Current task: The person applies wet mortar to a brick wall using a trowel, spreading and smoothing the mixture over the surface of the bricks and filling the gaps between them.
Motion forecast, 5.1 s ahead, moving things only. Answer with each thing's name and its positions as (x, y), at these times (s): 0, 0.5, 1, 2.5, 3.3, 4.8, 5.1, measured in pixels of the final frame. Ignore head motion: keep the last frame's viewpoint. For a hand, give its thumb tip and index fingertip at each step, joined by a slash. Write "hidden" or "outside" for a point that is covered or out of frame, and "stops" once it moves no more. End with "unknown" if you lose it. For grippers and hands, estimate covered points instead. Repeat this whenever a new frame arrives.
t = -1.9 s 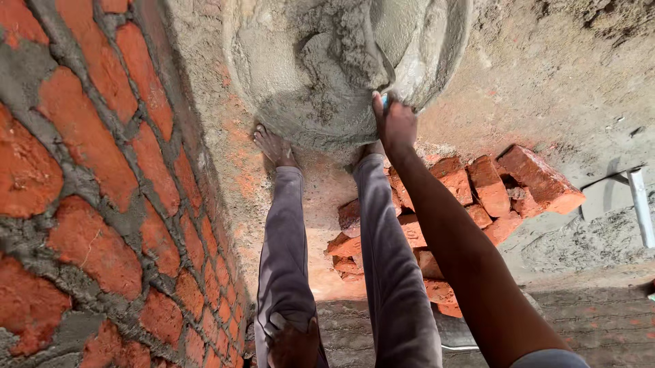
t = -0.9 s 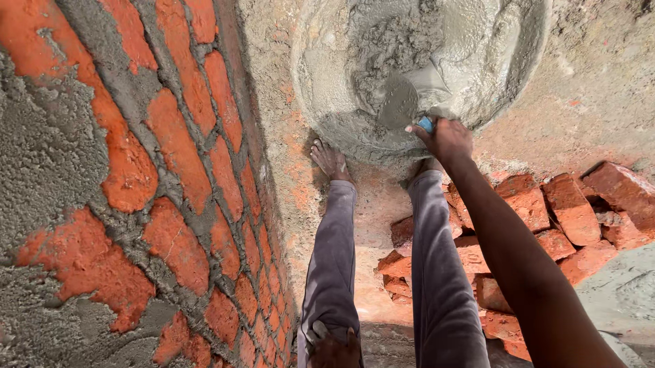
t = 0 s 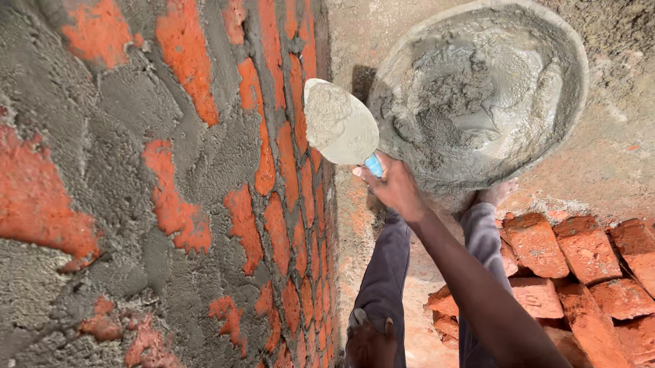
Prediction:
steel trowel with blue handle: (346, 129) (308, 141) (307, 83) (302, 139) (347, 145) (308, 104) (286, 135)
left hand: (390, 316)/(353, 307) (374, 301)/(344, 292) (372, 300)/(343, 291) (371, 293)/(343, 285) (367, 300)/(345, 298) (384, 329)/(362, 322) (385, 324)/(362, 313)
right hand: (358, 170)/(364, 150) (324, 199)/(337, 182) (333, 148)/(342, 141) (324, 198)/(335, 178) (361, 179)/(378, 175) (332, 150)/(347, 134) (318, 187)/(331, 166)

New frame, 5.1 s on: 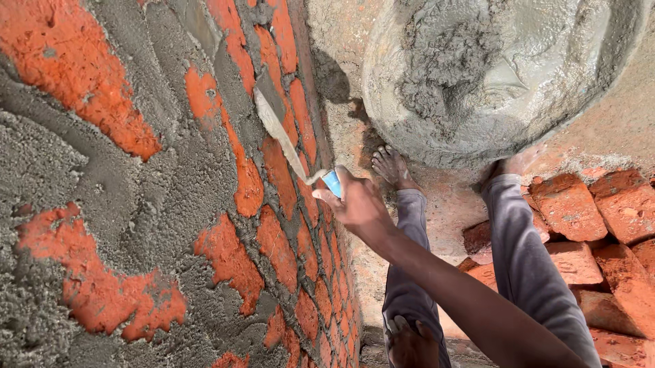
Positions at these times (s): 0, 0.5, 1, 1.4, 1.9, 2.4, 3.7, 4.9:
steel trowel with blue handle: (286, 143) (287, 104) (288, 50) (279, 128) (287, 130) (280, 214) (407, 112) (304, 81)
right hand: (330, 198)/(342, 170) (315, 170)/(318, 152) (316, 118)/(328, 104) (324, 181)/(332, 157) (331, 190)/(340, 165) (317, 256)/(332, 245) (428, 142)/(437, 138) (331, 135)/(343, 122)

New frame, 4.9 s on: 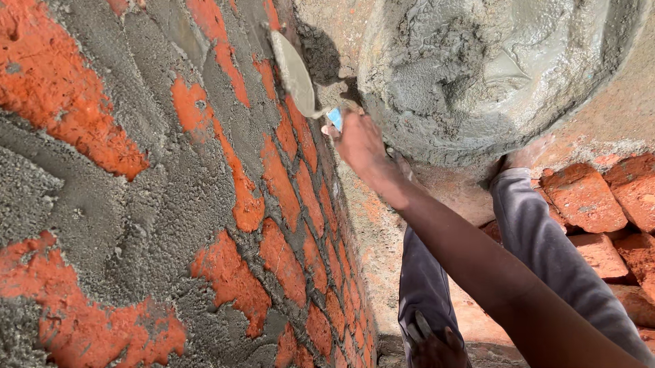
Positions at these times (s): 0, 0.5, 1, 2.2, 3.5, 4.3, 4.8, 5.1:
steel trowel with blue handle: (298, 80) (303, 67) (292, 59) (470, 72) (334, 21) (334, 76) (313, 100) (326, 69)
right hand: (331, 136)/(343, 121) (326, 121)/(335, 115) (318, 125)/(315, 113) (485, 107)/(512, 107) (354, 78)/(354, 69) (371, 122)/(372, 114) (353, 162)/(353, 166) (350, 124)/(354, 120)

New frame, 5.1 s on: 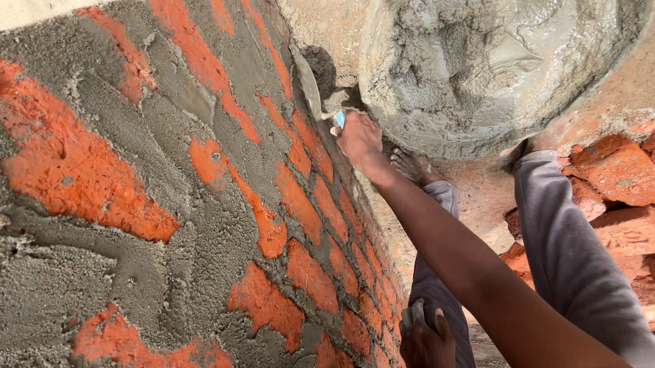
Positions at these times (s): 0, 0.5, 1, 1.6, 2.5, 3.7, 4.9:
steel trowel with blue handle: (311, 88) (322, 145) (417, 72) (342, 117) (303, 118) (428, 186) (378, 72)
left hand: (438, 312)/(417, 306) (429, 304)/(413, 303) (435, 310)/(414, 308) (446, 312)/(422, 308) (438, 314)/(417, 309) (430, 248)/(449, 239) (396, 102)/(387, 105)
right hand: (344, 137)/(347, 132) (358, 170)/(370, 170) (431, 106)/(446, 98) (374, 147)/(376, 127) (333, 166)/(340, 159) (436, 243)/(447, 225) (510, 196)/(507, 182)

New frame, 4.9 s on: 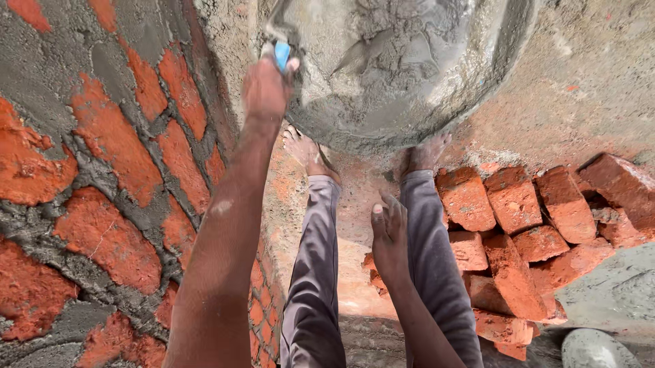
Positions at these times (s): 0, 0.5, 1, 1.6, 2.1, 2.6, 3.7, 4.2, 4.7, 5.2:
steel trowel with blue handle: (278, 20) (390, 98) outside outside (490, 23) outside (267, 91) (396, 41) (378, 94) (445, 72)
left hand: (293, 67)/(286, 67) (393, 157)/(369, 153) (391, 35)/(356, 52) outside (460, 23)/(421, 6) (272, 1)/(234, 16) (265, 123)/(246, 145) (345, 96)/(347, 89) (373, 114)/(357, 118) (405, 113)/(389, 114)
right hand: (377, 209)/(384, 193) (411, 195)/(411, 181) (436, 195)/(437, 180) (503, 175)/(479, 156) (515, 186)/(507, 165) (519, 186)/(504, 166) (483, 188)/(480, 170) (482, 180)/(469, 163) (476, 172)/(462, 159) (470, 171)/(463, 156)

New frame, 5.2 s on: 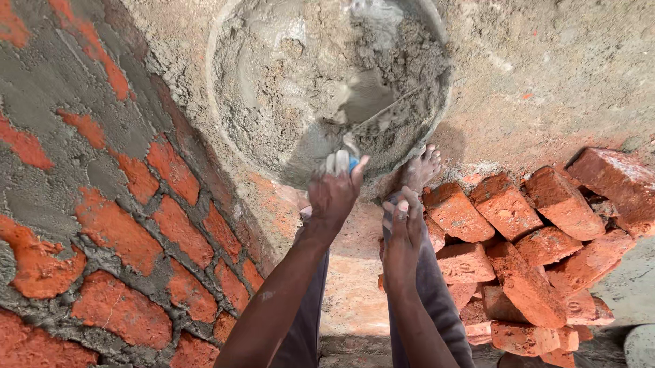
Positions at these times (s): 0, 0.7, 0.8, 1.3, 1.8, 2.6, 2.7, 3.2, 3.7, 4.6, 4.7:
steel trowel with blue handle: (381, 116) (267, 66) (342, 55) (385, 122) (293, 94) (323, 138) (337, 131) (380, 147) (263, 157) (208, 172) (206, 171)
left hand: (355, 157)/(344, 159) (274, 87)/(257, 90) (305, 93)/(288, 89) (352, 154)/(344, 149) (302, 137)/(292, 145) (293, 167)/(296, 159) (306, 157)/(307, 152) (345, 161)/(341, 148) (271, 187)/(269, 192) (242, 179)/(243, 182) (241, 180)/(244, 181)
right hand: (401, 205)/(402, 189) (392, 208)/(393, 192) (392, 206)/(392, 190) (391, 204)/(393, 189) (388, 204)/(390, 188) (385, 208)/(388, 192) (385, 205)/(388, 190) (392, 202)/(395, 187) (367, 201)/(370, 186) (357, 201)/(363, 186) (354, 201)/(360, 183)

